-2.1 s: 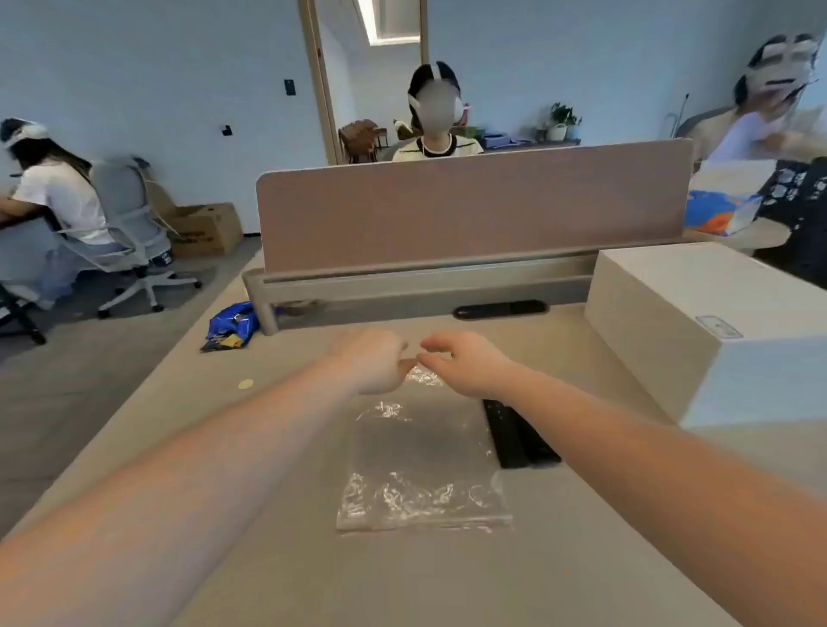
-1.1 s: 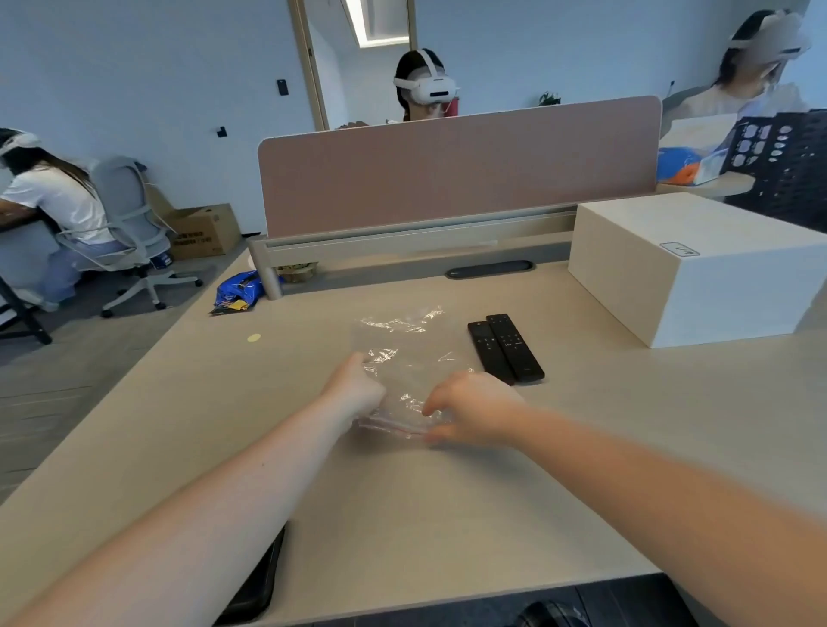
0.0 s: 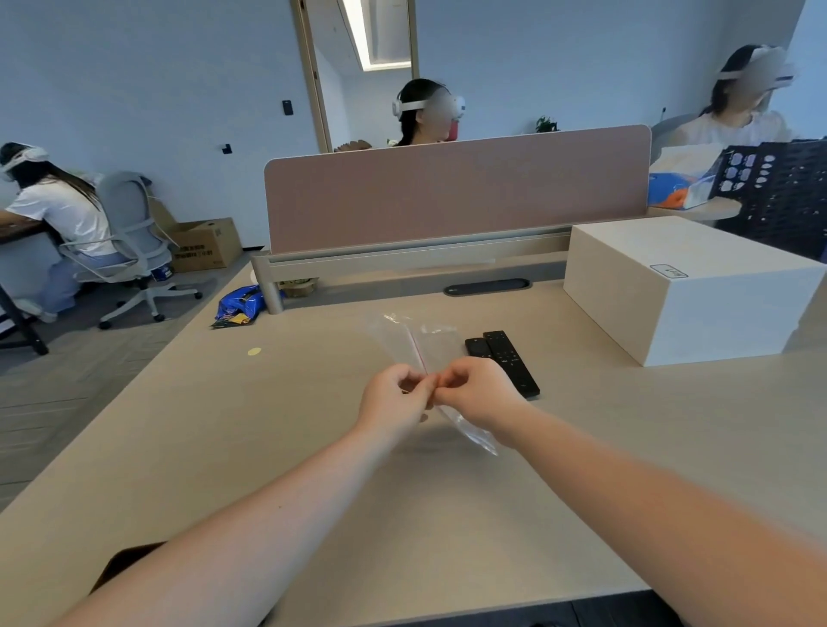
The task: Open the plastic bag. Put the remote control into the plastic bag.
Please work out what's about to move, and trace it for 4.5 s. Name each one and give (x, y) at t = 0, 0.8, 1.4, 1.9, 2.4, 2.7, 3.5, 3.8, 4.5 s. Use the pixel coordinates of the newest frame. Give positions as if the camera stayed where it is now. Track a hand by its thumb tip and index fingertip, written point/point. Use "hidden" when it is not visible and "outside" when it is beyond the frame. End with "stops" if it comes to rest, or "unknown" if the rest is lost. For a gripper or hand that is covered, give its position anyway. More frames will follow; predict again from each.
clear zip plastic bag: (426, 368) (434, 368) (425, 378) (416, 374) (409, 373) (411, 377) (399, 381) (398, 380) (428, 359)
black remote control: (479, 352) (479, 352) (479, 352) (479, 352) (479, 352) (482, 363) (469, 367) (472, 365) (447, 383)
left hand: (434, 373)/(432, 388) (410, 385)/(411, 404) (402, 397)/(414, 372) (375, 420)/(380, 401) (390, 390)/(385, 397) (373, 402)/(392, 382) (357, 408)/(364, 398) (380, 390)/(367, 404) (378, 356)/(383, 371)
right hand: (429, 397)/(441, 396) (464, 345)/(467, 359) (437, 354)/(447, 359) (476, 372)/(470, 354) (499, 357)/(503, 362) (486, 384)/(497, 375) (490, 390)/(492, 389) (498, 384)/(500, 382) (486, 395)/(480, 393)

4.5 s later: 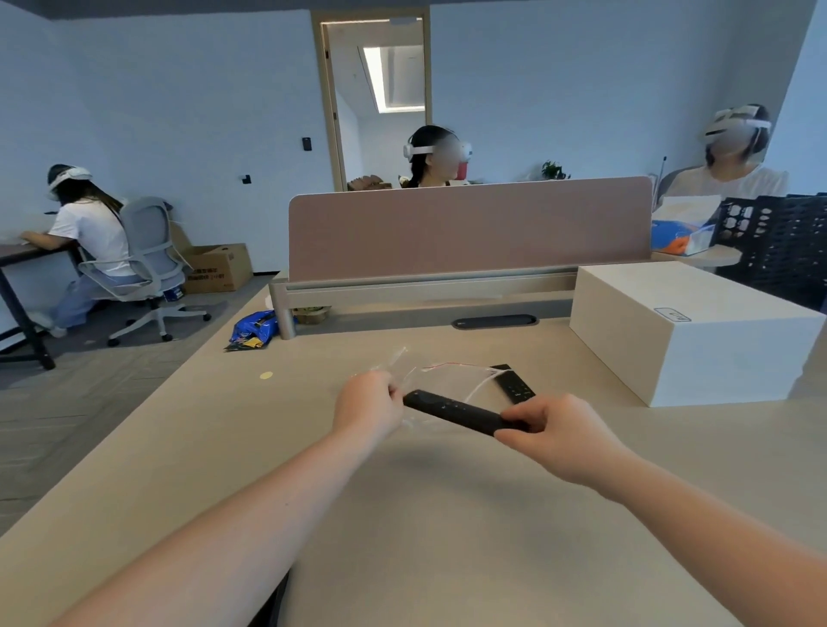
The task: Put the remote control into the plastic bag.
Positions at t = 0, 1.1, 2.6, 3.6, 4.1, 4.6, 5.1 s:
clear zip plastic bag: (439, 390) (437, 396) (438, 404) (433, 391) (428, 395) (429, 411) (429, 410)
black remote control: (461, 414) (414, 393) (427, 418) (404, 397) (397, 396) (408, 398) (418, 400)
black remote control: (516, 385) (516, 385) (502, 381) (438, 404) (421, 394) (427, 393) (432, 395)
left hand: (391, 385)/(394, 401) (420, 424)/(414, 438) (415, 418)/(412, 431) (415, 422)/(411, 433) (412, 423)/(406, 434) (425, 449)/(423, 437) (407, 437)/(410, 438)
right hand: (497, 428)/(490, 426) (431, 430)/(431, 437) (520, 382)/(519, 390) (447, 423)/(455, 420) (448, 424)/(445, 428) (500, 418)/(492, 411) (461, 460)/(448, 413)

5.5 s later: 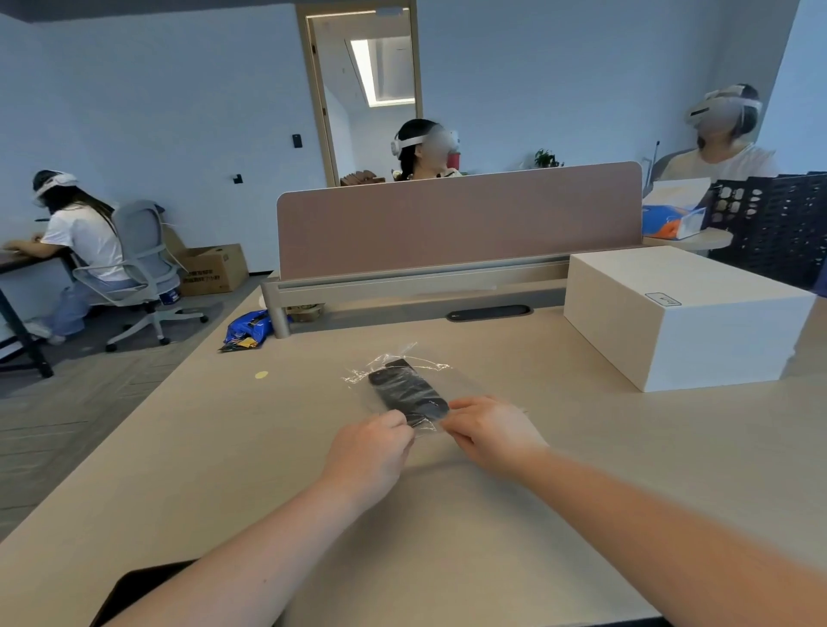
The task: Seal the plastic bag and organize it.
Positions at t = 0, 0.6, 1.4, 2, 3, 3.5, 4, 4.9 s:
clear zip plastic bag: (424, 401) (422, 393) (423, 394) (424, 393) (422, 400) (426, 404) (425, 404) (433, 416)
left hand: (407, 445)/(399, 454) (380, 467)/(378, 458) (383, 466)/(381, 460) (379, 470)/(377, 464) (371, 489)/(368, 474) (407, 453)/(396, 448) (393, 430)/(355, 469) (380, 388)/(384, 384)
right hand: (459, 431)/(455, 449) (429, 440)/(427, 443) (430, 445)/(426, 449) (441, 442)/(434, 452) (552, 457)/(526, 444) (549, 426)/(516, 415) (522, 392)/(500, 378) (470, 375)/(459, 358)

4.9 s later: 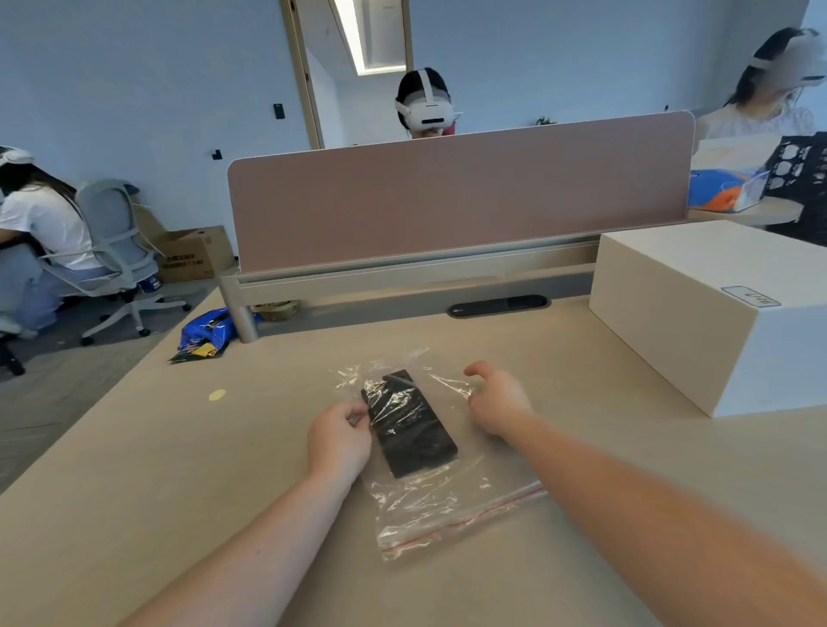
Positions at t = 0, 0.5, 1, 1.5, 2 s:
clear zip plastic bag: (433, 450) (523, 391) (564, 365) stops
black remote control: (394, 428) (492, 373) (536, 351) stops
black remote control: (423, 419) (519, 369) (562, 347) stops
left hand: (363, 416)/(368, 409) (468, 359)/(466, 356) (513, 336)/(507, 328) (505, 337)/(503, 332) (495, 360)/(488, 360)
right hand: (480, 395)/(465, 371) (581, 352)/(563, 330) (625, 330)/(616, 325) (624, 340)/(609, 332) (621, 362)/(607, 356)

